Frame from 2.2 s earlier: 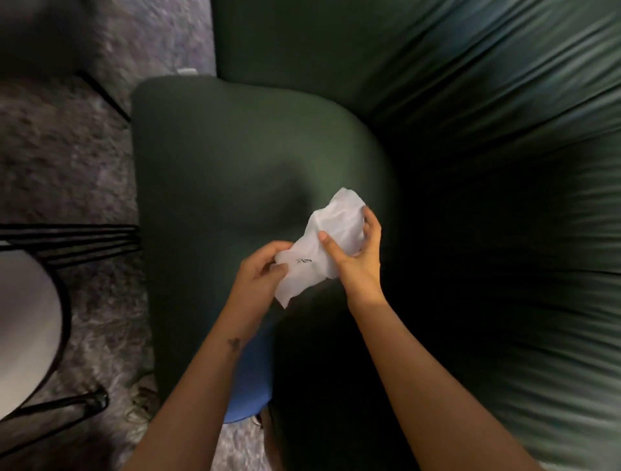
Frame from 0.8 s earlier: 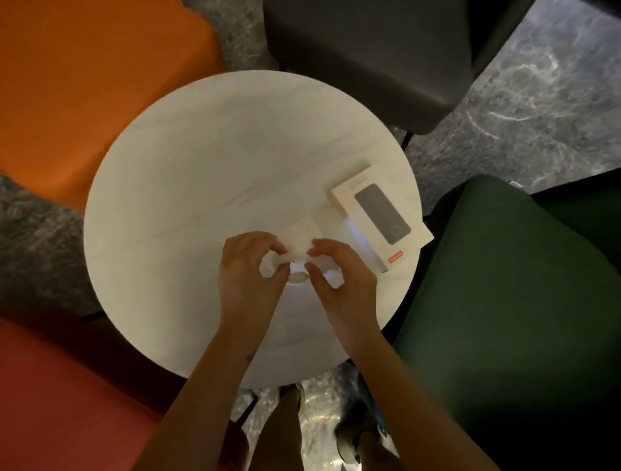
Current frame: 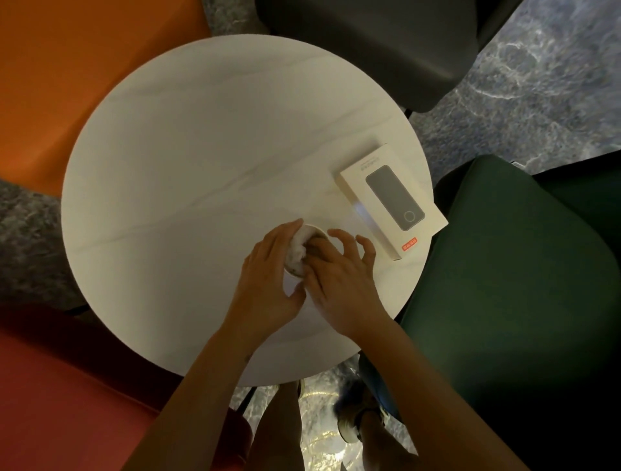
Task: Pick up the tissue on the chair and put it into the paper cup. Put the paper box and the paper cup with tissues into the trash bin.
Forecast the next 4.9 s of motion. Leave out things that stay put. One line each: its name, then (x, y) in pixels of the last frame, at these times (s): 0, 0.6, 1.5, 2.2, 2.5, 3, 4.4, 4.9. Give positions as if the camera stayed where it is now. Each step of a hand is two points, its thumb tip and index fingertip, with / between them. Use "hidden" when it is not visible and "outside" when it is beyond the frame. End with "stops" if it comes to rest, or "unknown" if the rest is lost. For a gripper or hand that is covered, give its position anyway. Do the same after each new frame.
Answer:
white tissue with small print: (302, 249) (310, 222) outside hidden hidden hidden hidden hidden
stack of white paper cups: (306, 253) (309, 235) outside hidden hidden hidden hidden hidden
white product box: (391, 201) (386, 192) outside hidden hidden hidden hidden hidden
left hand: (310, 279)/(301, 222) (326, 248)/(301, 191) outside unknown
right hand: (303, 261)/(295, 256) (360, 224)/(412, 182) outside unknown

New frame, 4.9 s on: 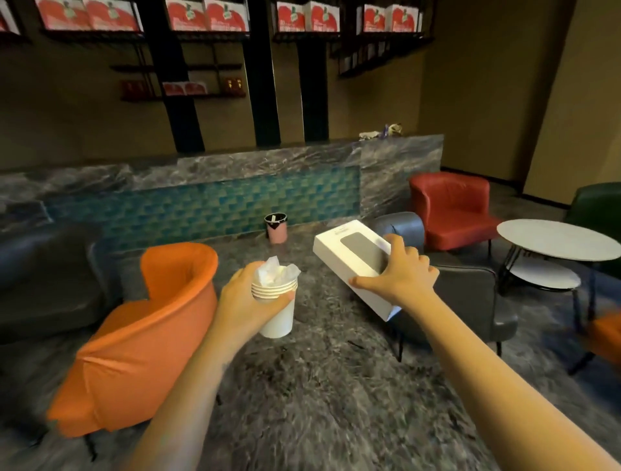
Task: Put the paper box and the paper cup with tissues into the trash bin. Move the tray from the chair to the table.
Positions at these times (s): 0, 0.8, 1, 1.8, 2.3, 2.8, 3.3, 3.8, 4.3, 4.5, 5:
white tissue with small print: (276, 273) (280, 178) (279, 173) (266, 161) (267, 175) (269, 196) hidden hidden hidden hidden hidden
stack of white paper cups: (276, 306) (280, 197) (278, 190) (266, 174) (267, 190) (272, 216) (276, 223) (276, 223) hidden hidden hidden
white product box: (359, 264) (307, 190) (303, 186) (289, 171) (280, 185) (279, 211) (275, 217) (275, 217) hidden hidden hidden
left hand: (297, 286)/(283, 272) (286, 183)/(281, 175) (283, 177)/(278, 170) (269, 163)/(265, 157) (269, 175)/(265, 175) (272, 195)/(268, 196) (268, 196)/(265, 197) (246, 167)/(242, 167) (226, 143)/(223, 140) stops
right hand: (349, 276)/(384, 238) (301, 189)/(313, 179) (299, 184)/(309, 176) (285, 167)/(292, 162) (277, 179)/(282, 176) (274, 202)/(280, 201) (271, 197)/(271, 197) (248, 168)/(246, 168) (223, 143)/(220, 142) (220, 139)/(219, 137) (219, 140)/(215, 140)

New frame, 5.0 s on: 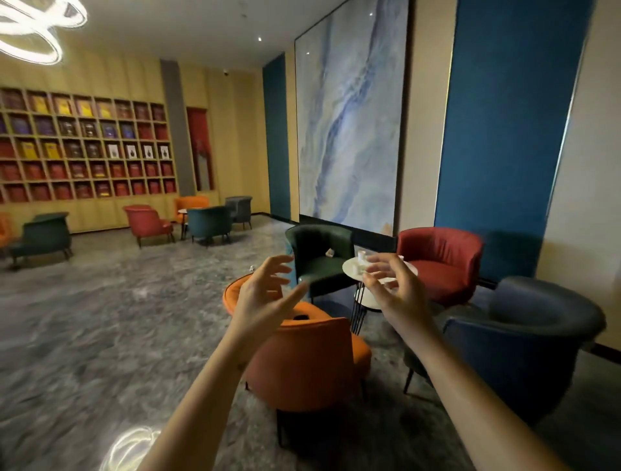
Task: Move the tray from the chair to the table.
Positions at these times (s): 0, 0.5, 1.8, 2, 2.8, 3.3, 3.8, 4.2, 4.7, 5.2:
black plastic tray: (301, 317) (301, 317) (301, 317) (301, 317) (301, 317) (301, 317) (306, 307) (316, 272) (357, 241) (375, 266)
left hand: (308, 284)/(298, 259) (393, 299)/(385, 281) (360, 240)/(356, 236) (341, 241)/(337, 236) (302, 279)/(296, 279) (312, 324)/(306, 324) (302, 309)/(295, 312) (309, 270)/(309, 268) (348, 239)/(350, 237) (367, 263)/(368, 262)
right hand: (362, 274)/(362, 261) (442, 297)/(443, 289) (374, 241)/(373, 238) (352, 240)/(350, 238) (308, 279)/(304, 277) (311, 321)/(304, 322) (314, 307)/(311, 305) (326, 267)/(322, 264) (370, 240)/(370, 238) (384, 256)/(384, 254)

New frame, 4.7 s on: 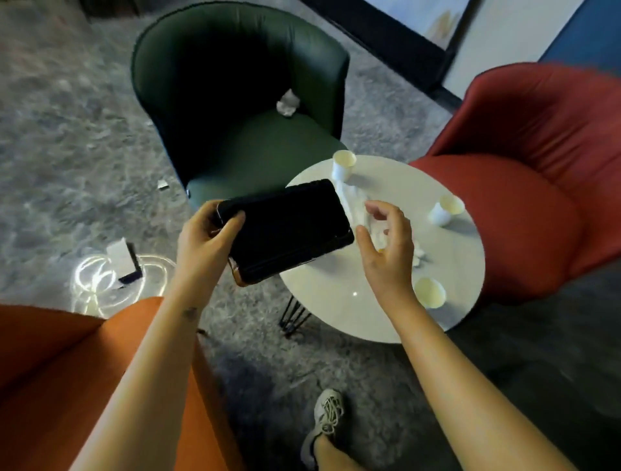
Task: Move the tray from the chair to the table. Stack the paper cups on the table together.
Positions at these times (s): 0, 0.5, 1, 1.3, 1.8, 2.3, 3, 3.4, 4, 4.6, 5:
black plastic tray: (286, 231) (356, 283) (353, 301) (356, 297) (350, 301) stops
white paper cup: (306, 242) (306, 242) (306, 242) (306, 242) (306, 242) (312, 241) (382, 188) (359, 173) (375, 177) (418, 172) (417, 174)
white paper cup: (428, 293) (428, 293) (428, 293) (428, 293) (428, 293) (427, 294) (397, 211) (372, 186) (385, 186) hidden hidden
white paper cup: (446, 210) (446, 210) (446, 210) (446, 210) (446, 210) (446, 210) (446, 210) (446, 210) (446, 210) (443, 213) (427, 187)
left hand: (239, 213)/(244, 208) (337, 260)/(341, 256) (334, 278)/(333, 271) (340, 276)/(336, 264) (332, 240)/(314, 215) (328, 244)/(309, 215) (399, 192)/(382, 153) (372, 175)/(361, 141) (386, 182)/(381, 163) (435, 173)/(421, 160) (431, 177)/(418, 162)
right hand: (359, 226)/(364, 207) (406, 246)/(410, 237) (387, 265)/(393, 256) (392, 262)/(399, 252) (409, 276)/(428, 257) (410, 295)/(434, 271) (374, 217)/(410, 179) (345, 194)/(387, 165) (377, 201)/(418, 180) (430, 212)/(453, 208) (408, 193)/(424, 181)

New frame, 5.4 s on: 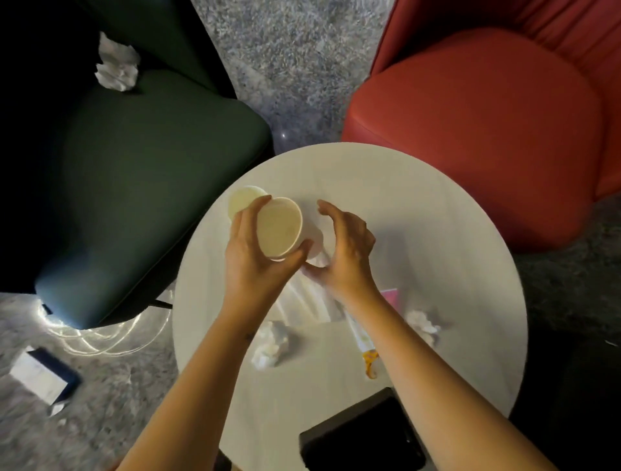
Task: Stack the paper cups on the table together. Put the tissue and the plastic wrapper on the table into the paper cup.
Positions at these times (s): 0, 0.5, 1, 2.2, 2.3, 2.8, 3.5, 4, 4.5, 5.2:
white paper cup: (280, 228) (142, 211) (185, 240) (209, 324) stops
white paper cup: (310, 239) (188, 216) hidden hidden hidden hidden hidden hidden hidden hidden
white paper cup: (244, 202) (249, 214) (216, 257) hidden hidden hidden hidden hidden hidden hidden
crumpled white tissue: (271, 344) (271, 344) (271, 344) (277, 341) (292, 320) (313, 313) (317, 318) (328, 327) hidden hidden
flat white tissue: (309, 296) (309, 296) (309, 296) (309, 296) (309, 296) (289, 276) (314, 296) (324, 304) (299, 295) (177, 297)
small crumpled white tissue: (422, 326) (422, 326) (422, 326) (422, 326) (422, 326) (422, 326) (422, 326) (409, 333) (337, 316) hidden
left hand: (309, 245)/(273, 199) (175, 221)/(137, 182) (210, 256)/(187, 209) (230, 340)/(197, 294) (245, 341)/(218, 292) (299, 325)/(284, 284) (327, 317)/(327, 313) (336, 328)/(337, 322) (315, 327)/(317, 317) (185, 329)/(182, 318)
right hand: (292, 258)/(319, 210) (233, 227)/(260, 197) (198, 268)/(220, 230) (282, 355)/(275, 339) (293, 333)/(292, 314) (309, 317)/(308, 307) (346, 330)/(371, 305) (378, 341)/(403, 325) (323, 325)/(328, 292) (200, 326)/(204, 316)

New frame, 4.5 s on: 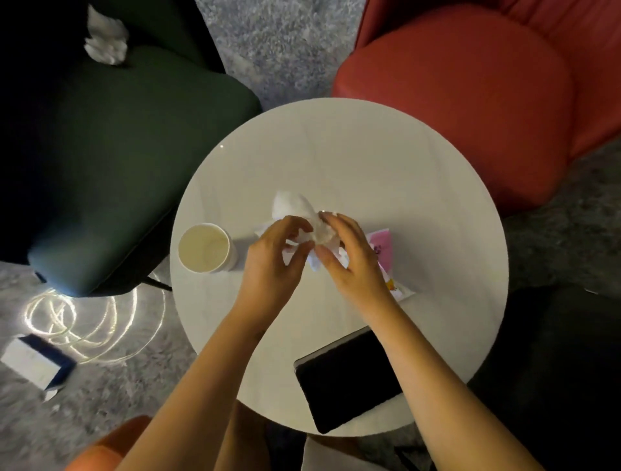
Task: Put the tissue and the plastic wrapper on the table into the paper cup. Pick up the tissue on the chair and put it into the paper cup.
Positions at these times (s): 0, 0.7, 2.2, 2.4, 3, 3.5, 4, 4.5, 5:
white paper cup: (206, 248) (206, 248) (224, 246) (258, 241) (276, 247) stops
flat white tissue: (293, 214) (172, 225) (229, 244) (261, 240) (277, 245) stops
pink and clear plastic wrapper: (381, 260) (381, 260) (381, 260) (364, 260) (372, 254) (245, 209) (228, 276) (236, 290) (236, 290)
left hand: (309, 241)/(310, 231) (184, 255)/(181, 244) (239, 265)/(239, 248) (263, 272)/(263, 239) (297, 268)/(281, 233) (246, 213)/(234, 191) (225, 270)/(223, 259) (220, 255)/(180, 229) unknown
right hand: (316, 243)/(320, 214) (198, 254)/(202, 243) (276, 249)/(284, 233) (328, 274)/(357, 244) (355, 282)/(393, 247) (237, 266)/(278, 187) (300, 260)/(319, 225) (307, 248)/(332, 211) outside

